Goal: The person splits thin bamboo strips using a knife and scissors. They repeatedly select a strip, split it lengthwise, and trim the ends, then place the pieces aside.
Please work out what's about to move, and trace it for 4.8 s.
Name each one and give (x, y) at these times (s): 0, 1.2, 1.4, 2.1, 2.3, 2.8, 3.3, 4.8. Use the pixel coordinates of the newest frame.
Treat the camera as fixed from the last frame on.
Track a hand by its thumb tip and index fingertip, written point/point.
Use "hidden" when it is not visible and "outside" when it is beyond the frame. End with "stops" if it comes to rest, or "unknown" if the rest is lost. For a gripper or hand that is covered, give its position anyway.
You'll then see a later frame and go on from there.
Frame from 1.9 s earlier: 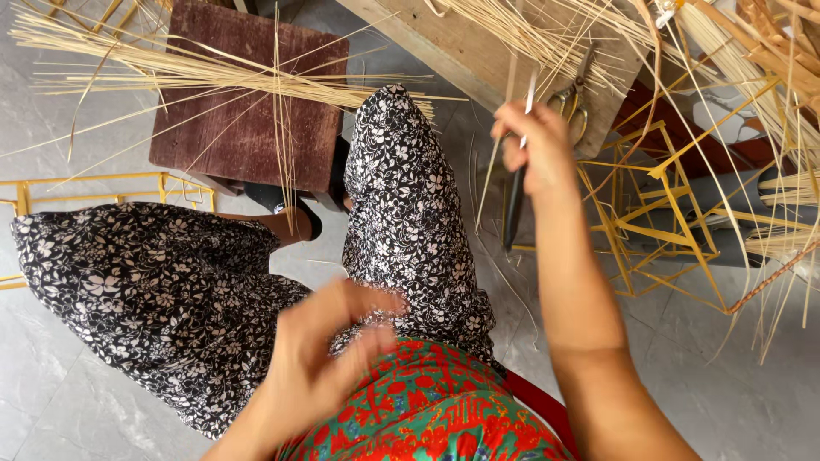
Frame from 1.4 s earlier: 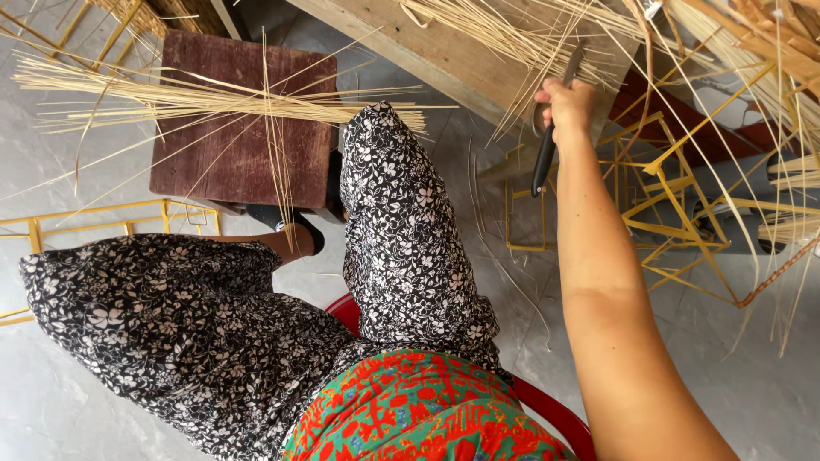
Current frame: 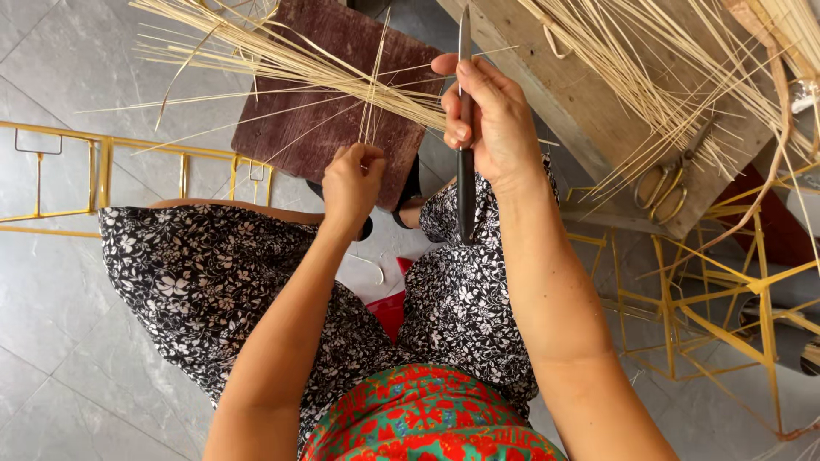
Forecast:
knife with black and red handle: (465, 128) (456, 162) (449, 171) (491, 254) (487, 294) (390, 394) (360, 415) (448, 452)
metal scissors with brass handles: (675, 173) (675, 173) (675, 173) (675, 173) (675, 173) (704, 236) (710, 239) outside
few short bamboo strips: (372, 102) (349, 139) (345, 141) (412, 230) (512, 320) (461, 343) (439, 358) (522, 446)
left hand: (382, 157)/(376, 151) (345, 134)/(347, 140) (335, 137)/(337, 141) (414, 275)/(427, 279) (472, 348)/(479, 349) (427, 415)/(439, 405) (412, 445)/(419, 423) outside
right hand: (466, 63)/(442, 68) (434, 105)/(420, 88) (424, 119)/(409, 102) (516, 203)/(499, 193) (482, 274)/(468, 262) (716, 235)/(736, 219) (683, 245)/(725, 231) outside/(623, 459)

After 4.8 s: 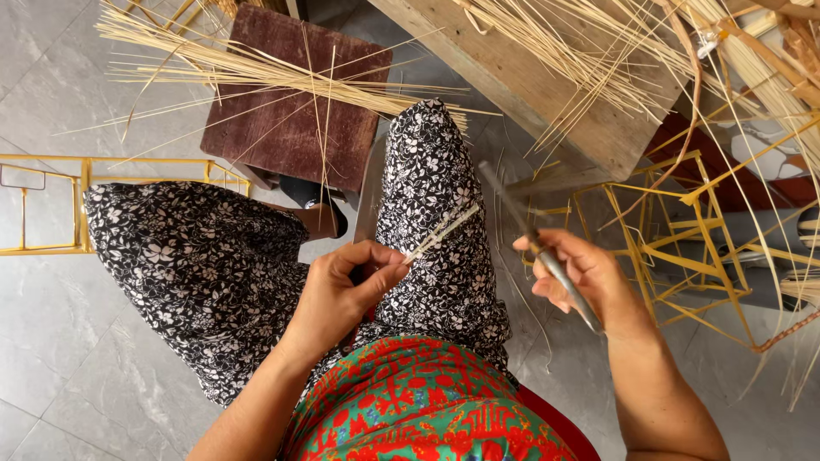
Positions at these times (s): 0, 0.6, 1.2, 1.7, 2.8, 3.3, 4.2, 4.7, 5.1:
knife with black and red handle: (365, 230) (414, 193) (401, 178) (342, 188) (344, 190) (357, 184) (400, 156) (384, 125) (351, 116)
metal scissors with brass handles: (541, 248) (480, 203) (491, 187) (569, 196) (560, 209) (553, 235) (529, 240) (542, 207) (609, 157)
few short bamboo strips: (436, 237) (450, 174) (454, 205) (406, 200) (416, 202) (434, 219) (524, 188) (516, 165) (516, 165)
left hand: (400, 269)/(401, 267) (451, 209)/(455, 207) (433, 184)/(436, 185) (360, 179)/(362, 182) (366, 183)/(369, 183) (389, 190)/(388, 191) (424, 168)/(424, 153) (407, 139)/(395, 114) (369, 123)/(315, 78)
right hand: (534, 290)/(525, 241) (459, 247)/(472, 200) (497, 230)/(481, 189) (541, 226)/(547, 188) (517, 239)/(537, 200) (539, 222)/(569, 194) (532, 243)/(541, 231) (539, 202)/(554, 192) (592, 153)/(619, 137)

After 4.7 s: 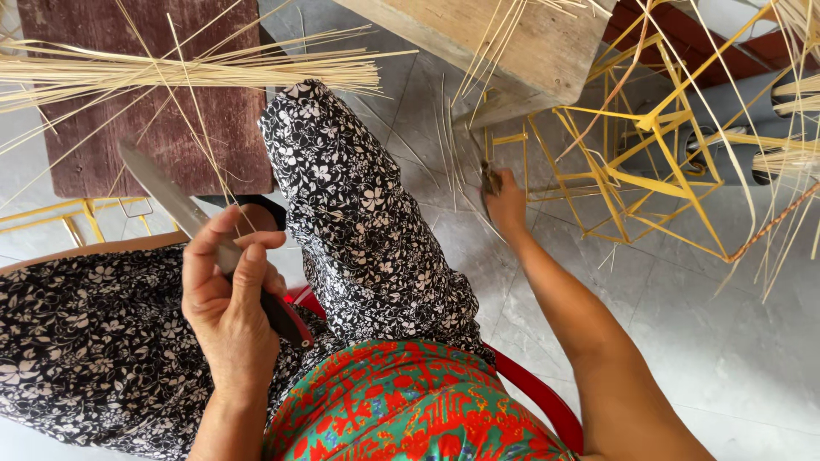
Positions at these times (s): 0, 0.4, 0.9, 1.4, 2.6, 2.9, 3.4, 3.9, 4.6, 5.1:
knife with black and red handle: (214, 241) (162, 246) (142, 272) (59, 188) (91, 32) (89, 43) (48, 172) (64, 211) (132, 387) (175, 355)
metal scissors with brass handles: (487, 177) (551, 117) (574, 6) (570, 26) stops
long thin bamboo strip: hidden hidden (88, 95) (88, 95) (59, 72) (0, 88) (44, 276) (78, 306) (74, 292) (137, 346)
left hand: (255, 247)/(230, 214) (190, 249)/(84, 213) (138, 269)/(162, 254) (68, 196)/(83, 181) (76, 86)/(84, 102) (8, 91)/(34, 101) (35, 275)/(70, 274) (74, 369)/(100, 362) (98, 427)/(128, 416) (128, 451)/(155, 437)
right hand: (479, 183)/(494, 168) (522, 131)/(551, 103) (528, 43)/(555, 9) (229, 128)/(217, 106) (57, 12)/(53, 0) (69, 58)/(69, 39) (25, 188)/outside (48, 229)/(6, 177) (121, 411)/(75, 340) (168, 369)/(133, 326)

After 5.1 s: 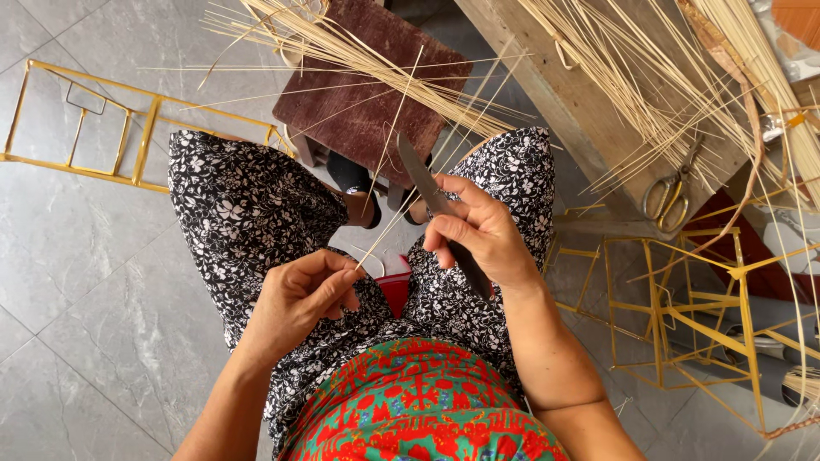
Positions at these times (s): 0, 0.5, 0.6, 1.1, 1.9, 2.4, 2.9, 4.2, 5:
knife with black and red handle: (443, 215) (454, 224) (456, 225) (461, 225) (471, 230) (746, 308) (669, 345) (444, 290) (486, 279)
long thin bamboo strip: (416, 199) (412, 202) (411, 201) (418, 199) (438, 201) (703, 261) hidden hidden hidden
thin bamboo strip: (395, 118) (395, 118) (395, 118) (395, 118) (395, 118) (395, 118) (395, 118) (310, 205) (435, 220)
left hand: (350, 270)/(358, 275) (352, 243)/(360, 249) (353, 238)/(363, 242) (361, 225)/(364, 222) (376, 223)/(390, 218) (386, 219)/(392, 212) (402, 174)/(394, 164) (393, 234)/(396, 228) (381, 288)/(390, 272)
right hand: (439, 220)/(426, 184) (450, 224)/(438, 181) (453, 224)/(441, 183) (460, 228)/(445, 184) (472, 232)/(456, 188) (727, 309)/(746, 275) (664, 356)/(666, 323) (443, 289)/(425, 240) (481, 286)/(472, 223)

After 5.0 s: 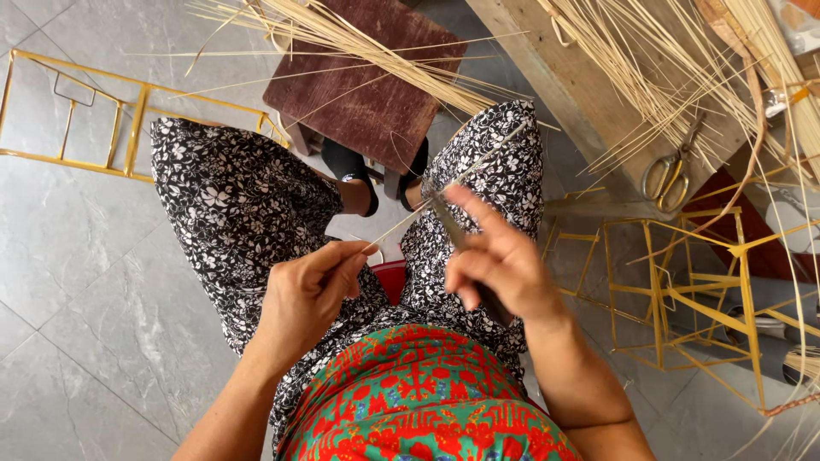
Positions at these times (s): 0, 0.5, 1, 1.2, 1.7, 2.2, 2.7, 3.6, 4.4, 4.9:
knife with black and red handle: (468, 250) (474, 233) (474, 229) (482, 220) (581, 199) (514, 260) (496, 241) (600, 233) (567, 253) (556, 260)
thin bamboo strip: (429, 202) (445, 212) (456, 214) (460, 216) (451, 223) (457, 208) (456, 210) (569, 223) hidden hidden
thin bamboo strip: hidden hidden hidden hidden hidden (341, 96) (341, 96) (341, 96) (370, 37) (351, 34)
left hand: (361, 261)/(370, 245) (372, 277)/(379, 261) (389, 291)/(401, 278) (390, 292)/(400, 279) (367, 286)/(380, 279) (380, 282)/(394, 280) (380, 282)/(394, 280) (497, 267)/(501, 268) (366, 30)/(358, 23) (348, 33)/(348, 41)
right hand: (463, 257)/(453, 194) (470, 232)/(461, 189) (469, 232)/(468, 191) (481, 232)/(478, 196) (583, 192)/(582, 163) (512, 266)/(520, 196) (495, 239)/(501, 184) (610, 202)/(604, 211) (504, 194)/(503, 195) (533, 216)/(528, 213)

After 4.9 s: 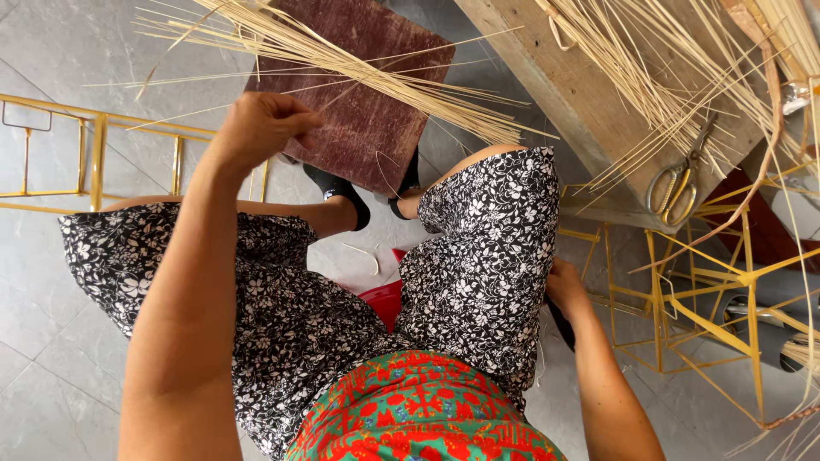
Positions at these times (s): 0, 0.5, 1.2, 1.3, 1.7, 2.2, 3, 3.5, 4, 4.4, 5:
knife with black and red handle: (559, 318) (573, 325) (581, 300) (580, 292) (612, 240) (591, 197) (614, 257) (613, 288) (680, 149) (677, 134) (785, 117)
large bundle of thin bamboo strips: (346, 67) (346, 67) (318, 54) (317, 50) (321, 51) (369, 72) (394, 84) stops
small bunch of split bamboo strips: (647, 147) (647, 147) (647, 147) (647, 147) (647, 147) (647, 147) (635, 149) (546, 111) (424, 92) (473, 121) (473, 201)
thin bamboo strip: (320, 106) (212, 93) hidden hidden hidden hidden hidden hidden hidden hidden hidden
left hand: (316, 117)/(317, 123) (198, 101)/(197, 99) (324, 100)/(280, 3) (334, 89)/outside (355, 43)/(368, 34) (407, 97)/(414, 43) (574, 184)/(584, 161) (648, 163)/(667, 172) (523, 105)/(547, 90) (537, 140)/(559, 138) (555, 210)/(567, 230)
right hand: (533, 269)/(528, 263) (554, 288)/(543, 275) (564, 280)/(559, 264) (561, 272)/(556, 256) (601, 217)/(605, 208) (600, 158)/(591, 163) (598, 227)/(589, 218) (573, 276)/(557, 266) (671, 138)/(708, 97) (684, 92)/(722, 62) (581, 187)/(576, 168)

